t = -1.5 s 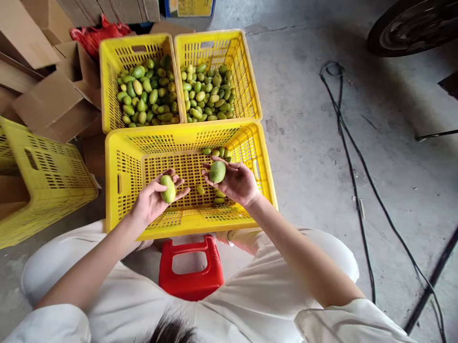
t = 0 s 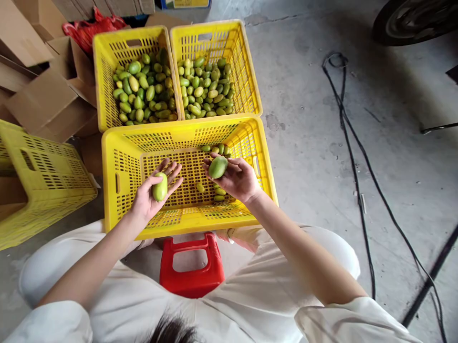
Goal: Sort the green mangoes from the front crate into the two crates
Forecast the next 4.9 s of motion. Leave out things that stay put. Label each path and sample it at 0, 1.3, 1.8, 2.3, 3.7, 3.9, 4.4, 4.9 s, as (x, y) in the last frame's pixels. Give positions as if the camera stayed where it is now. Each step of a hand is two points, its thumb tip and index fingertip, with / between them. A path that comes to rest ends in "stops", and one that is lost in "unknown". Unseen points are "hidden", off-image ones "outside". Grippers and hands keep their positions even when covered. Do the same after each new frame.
pale green mango: (160, 186) (162, 180) (161, 187) (171, 179) (168, 178) (158, 188) (165, 178) (165, 175)
large dark green mango: (218, 168) (224, 177) (222, 179) (214, 167) (217, 167) (221, 182) (216, 170) (215, 171)
left hand: (163, 177)/(166, 163) (165, 166)/(167, 173) (172, 176)/(168, 175) (169, 172)/(172, 168) (168, 174)/(171, 166) (170, 178)/(166, 173) (170, 174)/(170, 166) (159, 165)/(166, 164)
right hand: (225, 157)/(216, 155) (218, 160)/(215, 165) (216, 167)/(216, 165) (219, 163)/(215, 157) (219, 166)/(217, 154) (213, 170)/(214, 173) (217, 166)/(219, 159) (220, 160)/(212, 158)

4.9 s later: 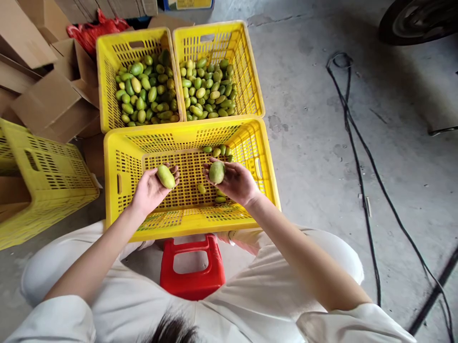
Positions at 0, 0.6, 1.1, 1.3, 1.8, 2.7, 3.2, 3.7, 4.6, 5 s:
pale green mango: (166, 176) (172, 185) (177, 193) (171, 192) (178, 194) (183, 189) (174, 192) (170, 184) (173, 189) (162, 185)
large dark green mango: (216, 172) (222, 172) (221, 184) (219, 173) (229, 179) (220, 173) (228, 176) (231, 177) (233, 173) (231, 168)
left hand: (161, 166)/(167, 166) (171, 172)/(176, 175) (194, 196)/(184, 196) (180, 181)/(182, 188) (191, 197)/(185, 192) (179, 182)/(186, 179) (180, 183)/(184, 187) (179, 182)/(179, 178) (175, 175)/(183, 180) (173, 178)/(171, 175)
right hand: (221, 162)/(214, 159) (223, 158)/(215, 160) (213, 169)/(211, 176) (223, 166)/(214, 160) (222, 161)/(220, 168) (227, 165)/(218, 159) (222, 171)/(224, 166) (224, 167)/(223, 163) (228, 159)/(226, 163) (234, 160)/(226, 150)

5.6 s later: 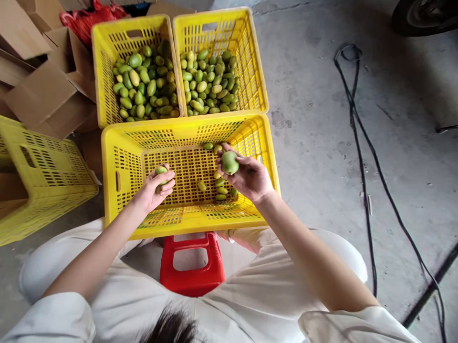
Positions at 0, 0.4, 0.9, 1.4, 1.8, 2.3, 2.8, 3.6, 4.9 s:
pale green mango: (160, 176) (169, 175) (164, 190) (159, 192) (166, 206) hidden hidden hidden hidden
large dark green mango: (230, 162) (241, 163) (221, 199) (162, 92) hidden hidden hidden hidden hidden
left hand: (172, 174)/(170, 170) (164, 166)/(170, 162) (167, 177)/(170, 181) (159, 182)/(161, 184) (171, 197)/(171, 199) (213, 69)/(217, 81) (221, 154)/(221, 144) (214, 166)/(214, 157) unknown
right hand: (236, 157)/(225, 146) (247, 144)/(231, 146) (216, 190)/(216, 190) (194, 114)/(178, 116) (211, 207)/(210, 201) (211, 206)/(211, 200) (211, 212)/(210, 206) (210, 214)/(209, 208) (211, 212)/(211, 215)

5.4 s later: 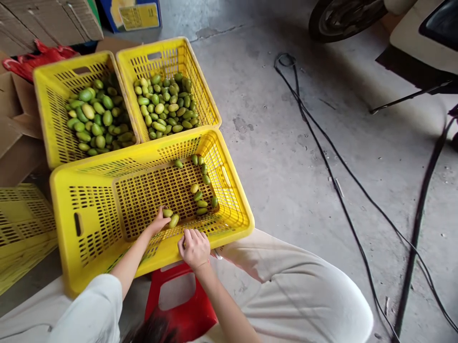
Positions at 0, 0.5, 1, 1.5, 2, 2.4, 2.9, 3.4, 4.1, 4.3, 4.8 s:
small yellowish mango: (167, 212) (149, 232) (138, 266) (141, 259) (137, 256) (136, 272) (135, 268) (141, 255) (139, 253) (137, 267) (142, 256)
small yellow-green mango: (174, 220) (167, 241) (158, 270) (164, 260) (167, 257) (182, 274) (175, 264) (172, 253) (169, 253) (174, 272) (174, 251)
left hand: (172, 219)/(168, 209) (147, 243)/(142, 229) (133, 258)/(138, 261) (135, 267)/(140, 251) (125, 259)/(137, 251) (133, 273)/(138, 260) (136, 275)/(135, 260) (130, 262)/(136, 250) (131, 258)/(135, 248) (136, 266)/(138, 259) (135, 265)/(139, 250)
right hand: (183, 235)/(184, 237) (161, 235)/(163, 227) (155, 264)/(158, 247) (173, 246)/(168, 234) (175, 238)/(165, 234) (182, 247)/(180, 247) (175, 252)/(175, 243) (181, 243)/(176, 230) (176, 246)/(173, 232) (171, 255)/(172, 245) (180, 241)/(178, 226)

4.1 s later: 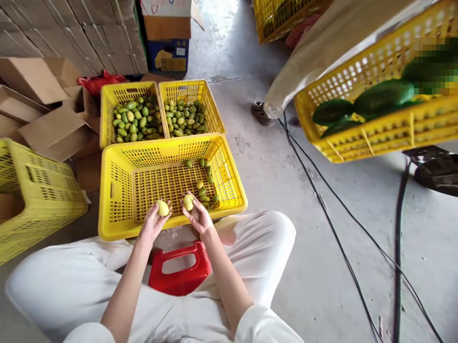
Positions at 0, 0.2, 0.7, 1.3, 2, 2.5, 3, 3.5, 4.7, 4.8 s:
small yellow-green mango: (188, 202) (192, 212) (193, 200) (187, 198) (189, 200) (184, 203) (189, 206) (184, 211) (190, 207) (189, 208)
left hand: (161, 204)/(162, 201) (166, 206)/(165, 206) (165, 205)/(166, 201) (160, 202)/(161, 199) (166, 208)/(165, 200) (161, 203)/(165, 201) (165, 205)/(167, 204) (172, 209)/(169, 207) stops
right hand: (193, 201)/(190, 193) (190, 203)/(189, 201) (196, 197)/(195, 189) (192, 199)/(192, 189) (194, 197)/(191, 191) (192, 197)/(186, 194) (193, 197)/(189, 196) (181, 206)/(182, 202) (186, 203)/(189, 198) (187, 202)/(188, 200)

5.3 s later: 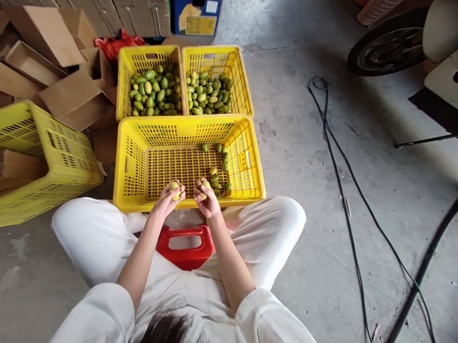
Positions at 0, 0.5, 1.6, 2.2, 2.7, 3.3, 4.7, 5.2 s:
left hand: (180, 189)/(180, 184) (178, 183)/(181, 180) (180, 181)/(181, 189) (178, 184)/(179, 186) (175, 180)/(182, 177) (176, 186)/(179, 182) (177, 187)/(181, 184) (174, 183)/(181, 187)

